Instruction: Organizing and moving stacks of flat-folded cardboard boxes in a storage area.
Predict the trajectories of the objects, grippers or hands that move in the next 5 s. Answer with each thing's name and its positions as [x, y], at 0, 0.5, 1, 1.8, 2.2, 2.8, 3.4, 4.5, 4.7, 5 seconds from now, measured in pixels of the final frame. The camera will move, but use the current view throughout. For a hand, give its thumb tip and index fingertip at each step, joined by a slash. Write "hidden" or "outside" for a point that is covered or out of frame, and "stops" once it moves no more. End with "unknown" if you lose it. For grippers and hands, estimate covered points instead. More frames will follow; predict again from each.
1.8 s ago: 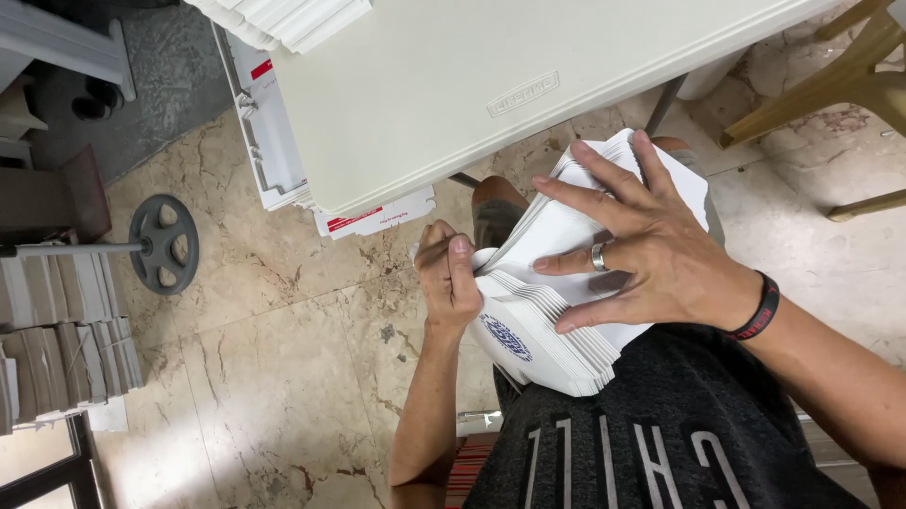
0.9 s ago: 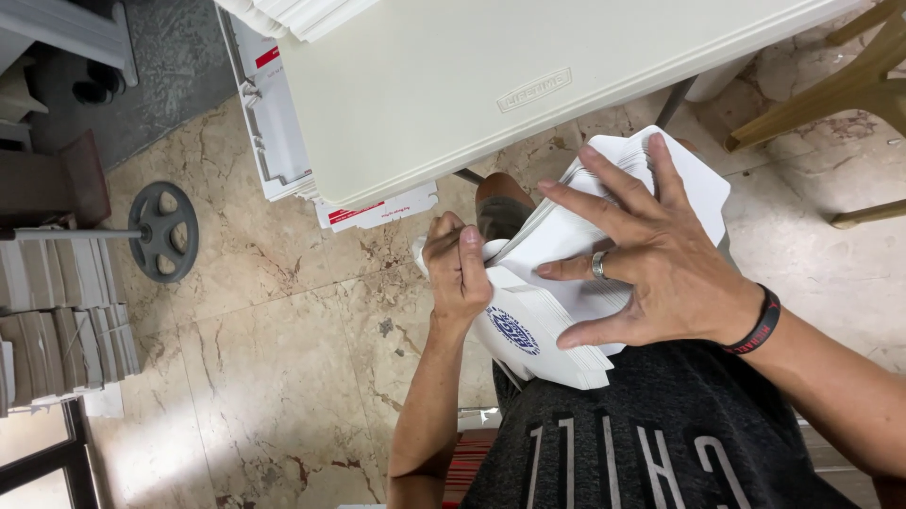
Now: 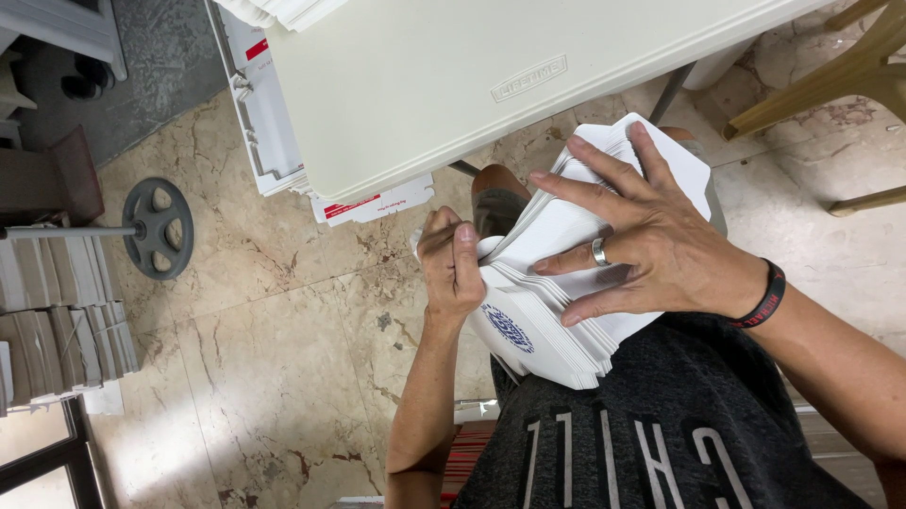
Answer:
right hand: [561, 325]/[533, 270] [559, 295]/[520, 265] [557, 296]/[525, 270] [563, 326]/[535, 277] [558, 307]/[538, 268] [550, 346]/[527, 272] [557, 330]/[531, 279] [550, 342]/[518, 278] [554, 341]/[524, 284] [558, 346]/[525, 290]

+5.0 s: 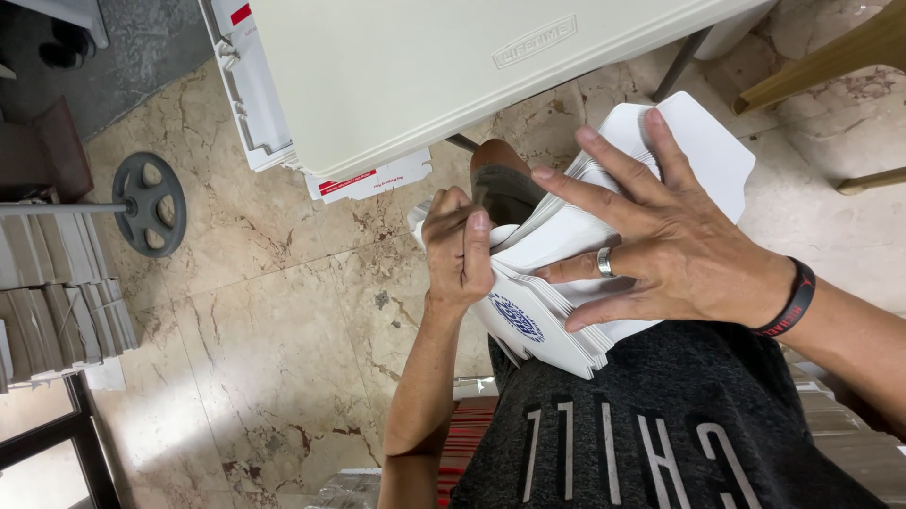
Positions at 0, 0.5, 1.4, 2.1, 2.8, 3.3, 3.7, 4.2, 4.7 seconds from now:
bundle of flat white burger boxes with blue logo: [569, 252] [576, 257] [577, 253] [570, 234] [593, 228] [610, 200] [568, 205] [532, 41] outside
left hand: [482, 216]/[489, 242] [480, 217]/[486, 246] [484, 215]/[492, 244] [572, 118]/[562, 152] [448, 201]/[425, 209] [519, 197]/[518, 194] [450, 221]/[470, 195] [298, 53]/[288, 32] outside
right hand: [563, 331]/[530, 274] [565, 297]/[550, 264] [578, 352]/[529, 281] [615, 228]/[615, 187] [735, 144]/[777, 108] [761, 153]/[806, 125] unknown

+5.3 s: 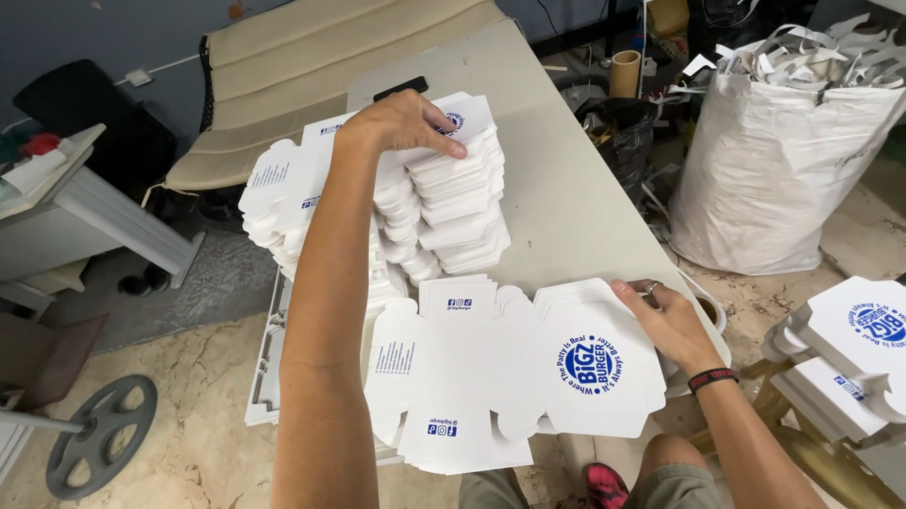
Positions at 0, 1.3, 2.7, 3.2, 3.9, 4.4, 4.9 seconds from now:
bundle of flat white burger boxes with blue logo: [507, 368] [508, 366] [481, 324] [486, 325] [502, 323] [742, 299] outside
left hand: [462, 153]/[454, 132] [543, 388]/[492, 344] [365, 348]/[322, 290] [358, 367]/[288, 310] [363, 371]/[321, 324] [580, 265]/[578, 223] [853, 267]/[847, 250]
right hand: [617, 283]/[618, 296] [619, 328]/[628, 289] [615, 318]/[633, 293] [627, 328]/[642, 274] [662, 313]/[659, 311] outside outside

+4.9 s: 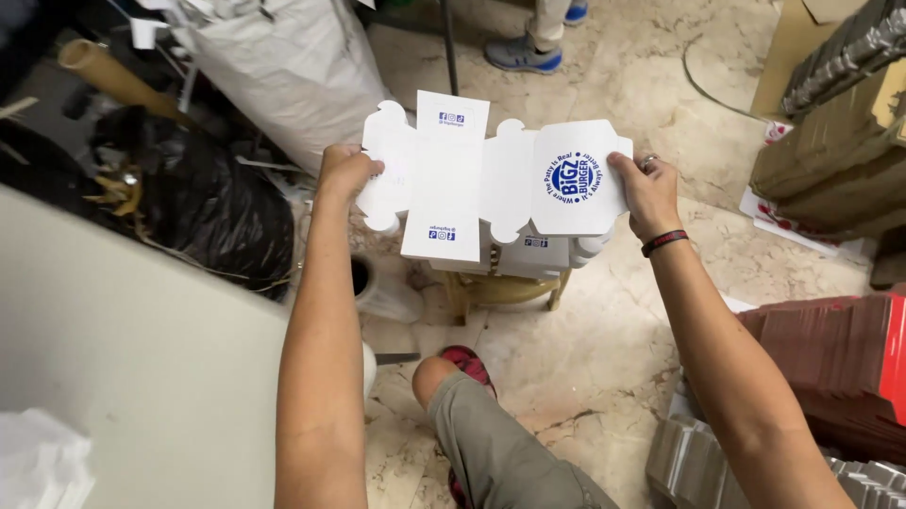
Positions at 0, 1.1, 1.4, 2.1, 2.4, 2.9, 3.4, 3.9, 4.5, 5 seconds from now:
bundle of flat white burger boxes with blue logo: [488, 177] [498, 175] [402, 372] stops
bundle of flat white burger boxes with blue logo: outside outside outside outside outside outside outside [58, 443] [328, 344] [389, 338]
left hand: [385, 166]/[374, 152] [418, 142]/[391, 160] [350, 200]/[319, 152] outside outside outside outside outside outside outside
right hand: [605, 152]/[608, 157] [671, 181]/[651, 222] unknown

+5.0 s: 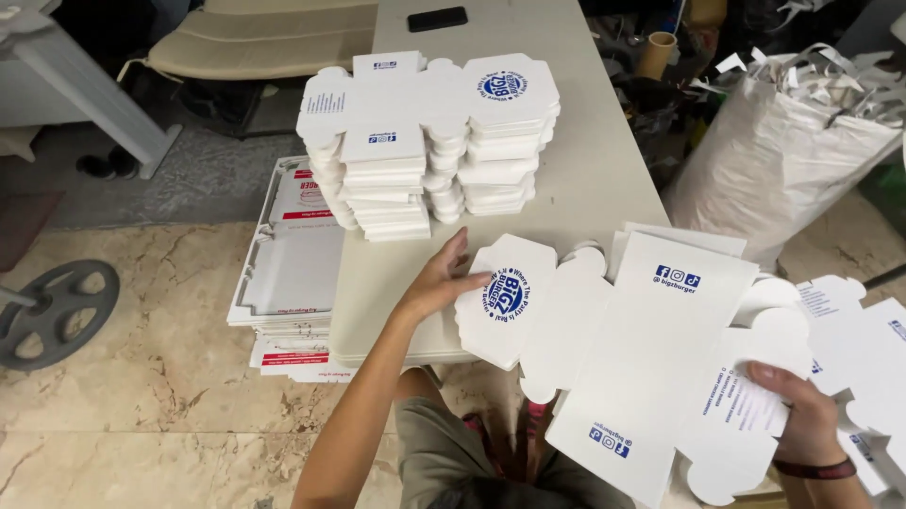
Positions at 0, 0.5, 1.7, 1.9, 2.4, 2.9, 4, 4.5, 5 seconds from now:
bundle of flat white burger boxes with blue logo: [630, 346] [545, 258] [536, 266] [568, 262] [525, 262] [519, 258] [493, 482] [448, 482] [499, 482]
left hand: [487, 281]/[463, 230] [412, 286]/[395, 248] [409, 294]/[378, 247] [424, 282]/[402, 226] [408, 311]/[378, 266] [415, 312]/[380, 270] outside [420, 506]/[432, 482] [360, 472]/[340, 450]
right hand: [754, 369]/[735, 368] [682, 272]/[687, 226] [678, 266]/[700, 205] [705, 263]/[724, 213] [655, 248]/[682, 191] [623, 245]/[652, 226] [540, 376]/[530, 376] [463, 396]/[479, 393] [455, 429]/[499, 416]

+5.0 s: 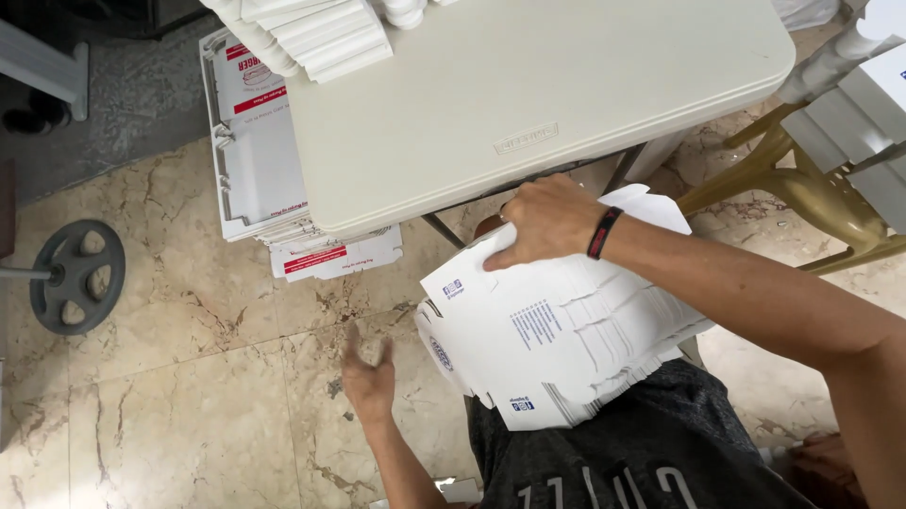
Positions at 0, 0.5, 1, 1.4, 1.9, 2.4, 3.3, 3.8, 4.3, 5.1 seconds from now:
bundle of flat white burger boxes with blue logo: [545, 311] [550, 312] [533, 311] [559, 305] [573, 327] [569, 328] [569, 324] [562, 324] [569, 320] [571, 325]
left hand: [397, 337]/[372, 323] [438, 246]/[464, 263] [406, 257]/[429, 269] [402, 257]/[437, 279] [407, 247]/[448, 285] [408, 249]/[449, 279] [409, 251]/[443, 293] stops
right hand: [484, 269]/[531, 244] [475, 288]/[515, 249] [507, 247]/[516, 199] [662, 256]/[638, 239] [653, 300]/[633, 295] [650, 287]/[629, 268] [649, 315]/[624, 289] [651, 313]/[623, 292] [651, 271]/[625, 260] [652, 337]/[615, 304]

